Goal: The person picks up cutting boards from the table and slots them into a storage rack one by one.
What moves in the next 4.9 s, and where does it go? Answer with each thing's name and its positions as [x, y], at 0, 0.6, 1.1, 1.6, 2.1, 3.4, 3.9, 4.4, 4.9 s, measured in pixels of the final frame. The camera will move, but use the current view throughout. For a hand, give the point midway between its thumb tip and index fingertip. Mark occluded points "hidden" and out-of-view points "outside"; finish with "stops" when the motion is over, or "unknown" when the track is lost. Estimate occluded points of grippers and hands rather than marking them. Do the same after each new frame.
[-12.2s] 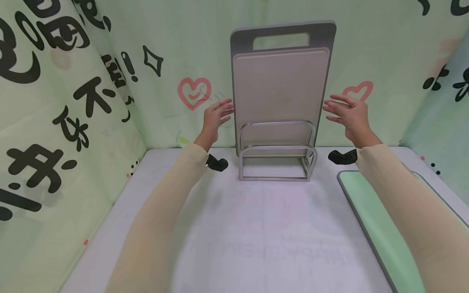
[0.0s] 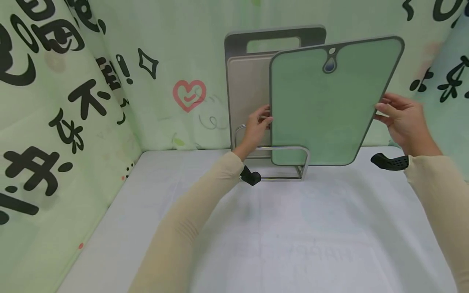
green cutting board with grey rim: [328, 106] [313, 107] [305, 107] [293, 107] [286, 104] [276, 105] stops
left hand: [277, 112] [266, 112] [259, 112] [250, 112] [244, 110] [237, 109] stops
right hand: [378, 100] [361, 100] [352, 100] [341, 99] [335, 96] [323, 98] stops

